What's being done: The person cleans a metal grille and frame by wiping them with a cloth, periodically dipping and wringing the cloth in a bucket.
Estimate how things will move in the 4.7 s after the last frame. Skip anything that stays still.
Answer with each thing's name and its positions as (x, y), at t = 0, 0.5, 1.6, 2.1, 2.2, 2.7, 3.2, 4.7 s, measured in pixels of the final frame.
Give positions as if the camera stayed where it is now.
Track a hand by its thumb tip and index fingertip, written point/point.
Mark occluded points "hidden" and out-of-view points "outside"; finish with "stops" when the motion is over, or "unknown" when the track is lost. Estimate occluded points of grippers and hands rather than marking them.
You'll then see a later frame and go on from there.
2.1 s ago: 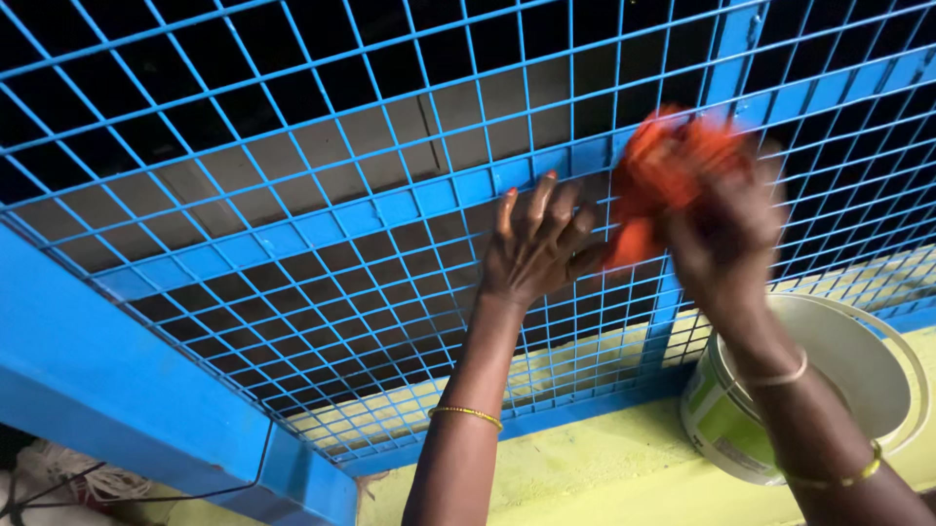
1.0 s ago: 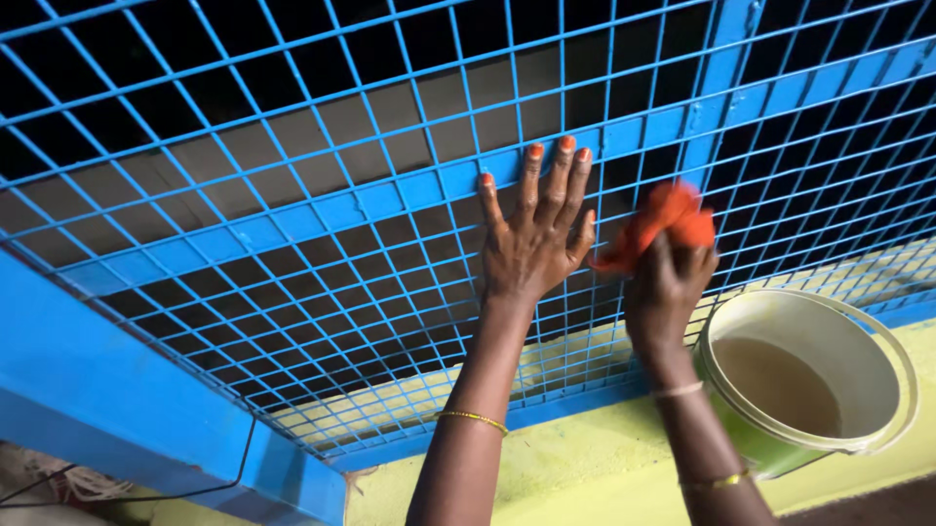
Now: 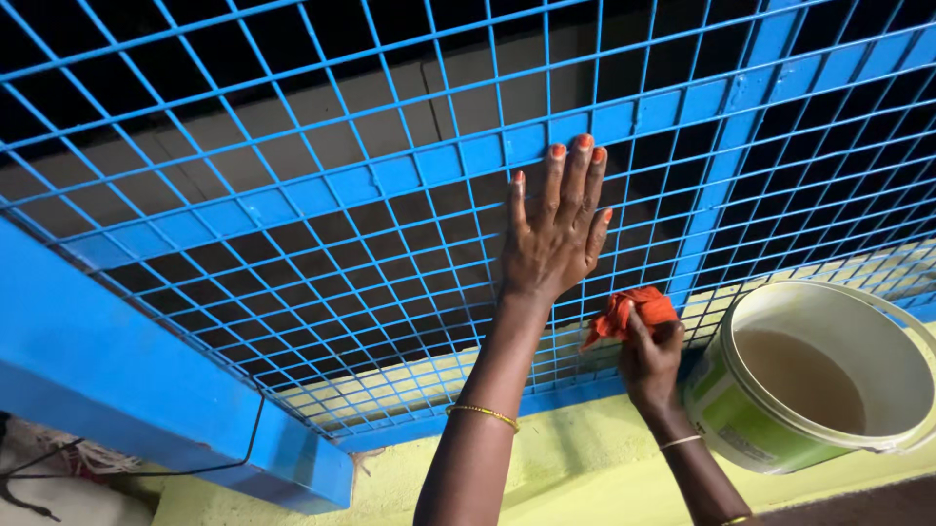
orange-red cleaning cloth: (633, 313) (613, 213) (556, 330) (496, 165) (484, 214) (496, 343) (433, 256) (399, 251)
left hand: (610, 208)/(600, 150) (551, 262)/(523, 216) (499, 284)/(483, 247) (445, 278)/(413, 244) (442, 277)/(411, 244) (446, 284)/(418, 247) (407, 289)/(375, 256) (336, 296)/(300, 264)
right hand: (632, 331)/(628, 304) (593, 232)/(602, 201) (558, 351)/(544, 330) (471, 208)/(467, 164) (462, 235)/(455, 199) (499, 363)/(471, 347) (427, 291)/(416, 268) (401, 291)/(366, 276)

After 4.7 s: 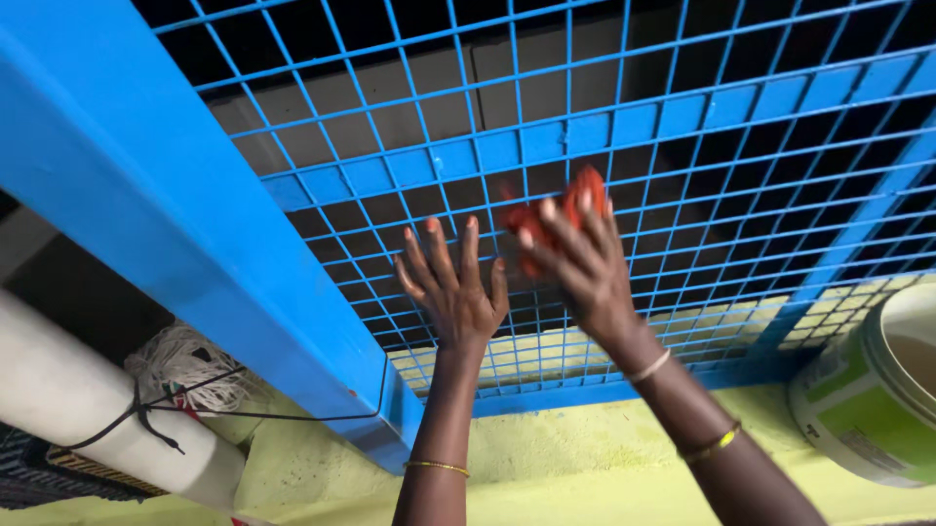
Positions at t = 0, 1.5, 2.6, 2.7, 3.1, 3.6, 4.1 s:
orange-red cleaning cloth: (559, 213) (505, 307) (415, 217) (400, 211) (471, 339) (357, 212) (416, 320)
left hand: (493, 254)/(464, 218) (468, 284)/(458, 244) (504, 354)/(489, 313) (500, 362)/(493, 323) (480, 384)/(489, 344) (474, 400)/(489, 338) (494, 391)/(490, 350)
right hand: (550, 256)/(525, 236) (516, 315)/(516, 267) (456, 249)/(445, 209) (434, 251)/(398, 208) (486, 362)/(466, 343) (383, 246)/(338, 208) (438, 357)/(409, 332)

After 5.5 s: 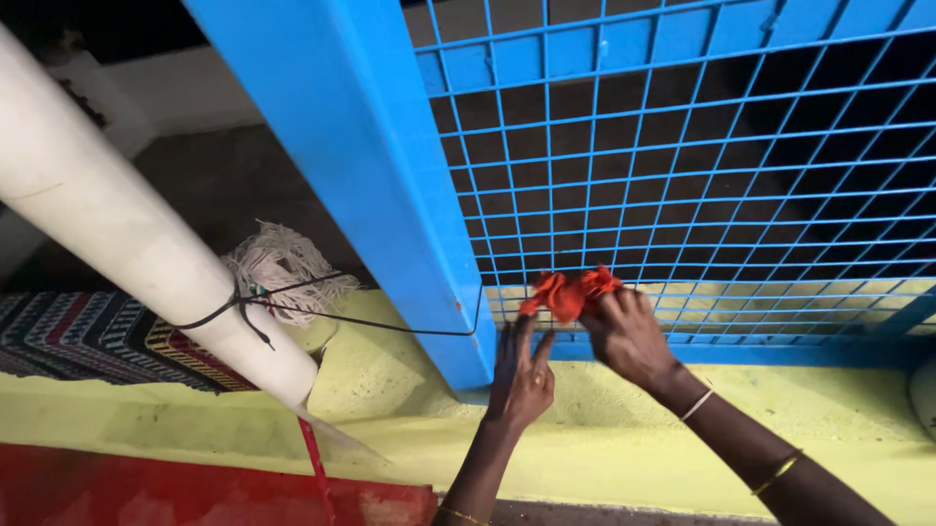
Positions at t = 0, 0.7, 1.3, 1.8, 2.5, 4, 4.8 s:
orange-red cleaning cloth: (567, 294) (588, 330) (511, 343) (519, 349) (585, 358) (850, 380) (782, 362)
left hand: (543, 364)/(546, 329) (538, 386)/(535, 361) (530, 405)/(534, 368) (534, 401)/(525, 375) (584, 392)/(576, 343) (746, 363)/(760, 349) (759, 383)/(769, 361)
right hand: (597, 325)/(579, 312) (614, 354)/(601, 348) (530, 369)/(511, 341) (534, 386)/(515, 361) (606, 390)/(588, 367) (858, 397)/(862, 360) (815, 386)/(796, 360)

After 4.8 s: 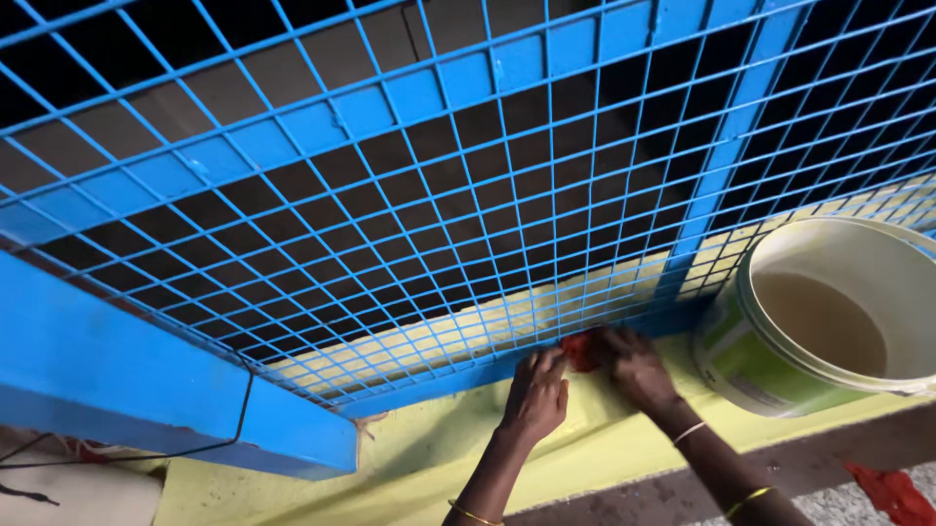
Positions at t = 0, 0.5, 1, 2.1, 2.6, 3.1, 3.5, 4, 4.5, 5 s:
orange-red cleaning cloth: (581, 351) (572, 342) (595, 328) (615, 304) (565, 306) (622, 246) (640, 294) (693, 217) (650, 307) (641, 256)
left hand: (558, 379)/(563, 356) (560, 393)/(545, 342) (582, 361)/(575, 339) (608, 324)/(606, 314) (545, 318)/(557, 308) (580, 261)/(577, 219) (598, 258)/(587, 216) (594, 258)/(583, 218) (596, 259)/(585, 219) (588, 268)/(577, 223)
right hand: (609, 367)/(589, 347) (575, 369)/(565, 352) (581, 341)/(604, 319) (628, 319)/(638, 308) (552, 344)/(558, 330) (615, 276)/(605, 264) (632, 317)/(628, 294) (673, 251)/(669, 221) (639, 330)/(645, 312) (635, 259)/(666, 250)

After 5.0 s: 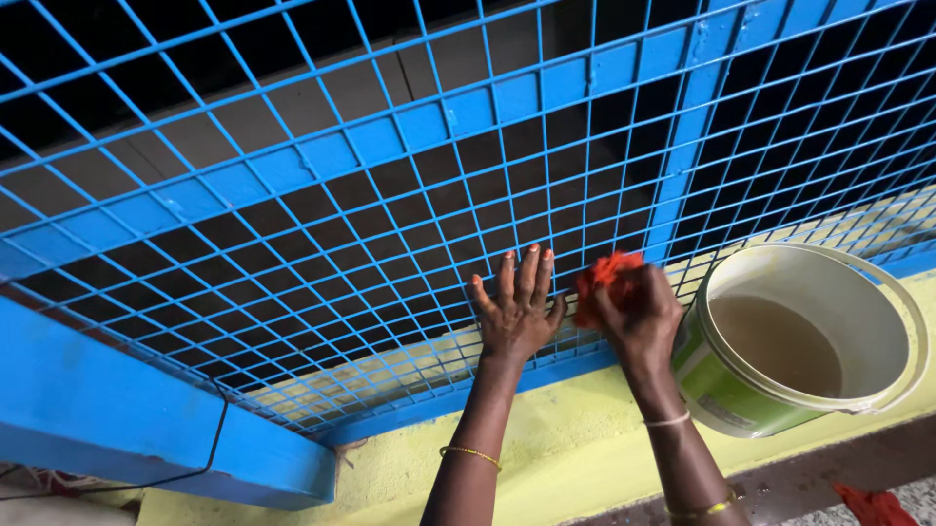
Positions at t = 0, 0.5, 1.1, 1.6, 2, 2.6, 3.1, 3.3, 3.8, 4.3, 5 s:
orange-red cleaning cloth: (607, 283) (605, 262) (618, 267) (575, 271) (584, 278) (541, 289) (557, 295) (541, 331) (528, 312) (500, 318) (493, 328)
left hand: (561, 295)/(546, 253) (557, 292)/(546, 252) (560, 291)/(547, 254) (567, 294)/(550, 252) (519, 298)/(512, 271) (501, 297)/(481, 267) (504, 302)/(483, 269) (516, 310)/(482, 267) (517, 319)/(482, 266) (471, 325)/(484, 273) (459, 337)/(484, 280)
right hand: (601, 286)/(629, 277) (593, 280)/(630, 238) (611, 285)/(639, 274) (574, 276)/(594, 250) (586, 284)/(601, 263) (543, 292)/(559, 249) (560, 299)/(571, 264) (546, 332)/(570, 311) (535, 313)/(548, 298) (496, 328)/(517, 311) (500, 331)/(511, 305)

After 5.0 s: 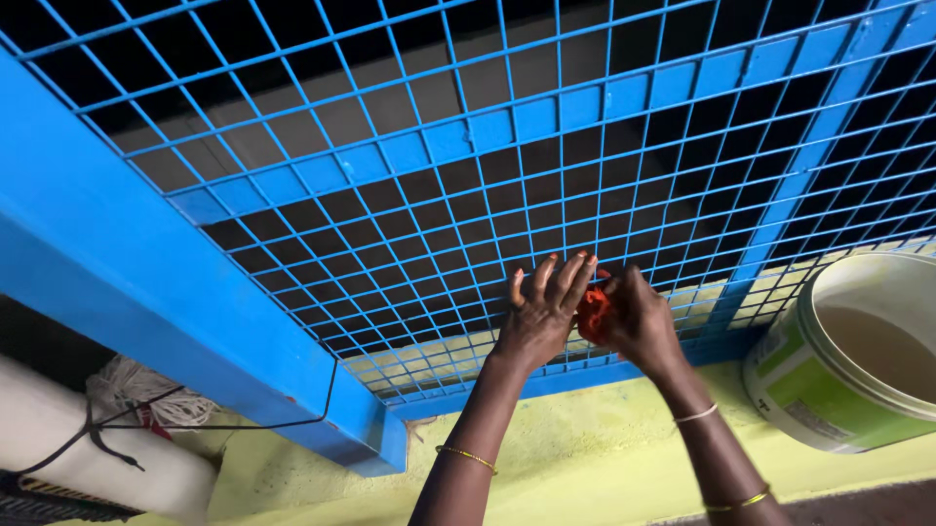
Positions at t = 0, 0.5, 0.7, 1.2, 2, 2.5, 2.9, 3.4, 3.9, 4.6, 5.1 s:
orange-red cleaning cloth: (594, 310) (601, 302) (619, 332) (586, 327) (678, 302) outside (907, 361) outside outside outside outside
left hand: (554, 318)/(591, 262) (563, 305)/(594, 261) (564, 305)/(599, 261) (580, 324)/(593, 264) (657, 337)/(650, 281) (890, 296)/(915, 279) (908, 291)/outside outside (909, 293)/outside outside/(932, 237) outside/(930, 251)
right hand: (600, 314)/(615, 288) (598, 323)/(608, 287) (612, 341)/(632, 329) (584, 333)/(601, 304) (677, 329)/(690, 305) outside (924, 346)/(895, 322) outside outside outside outside

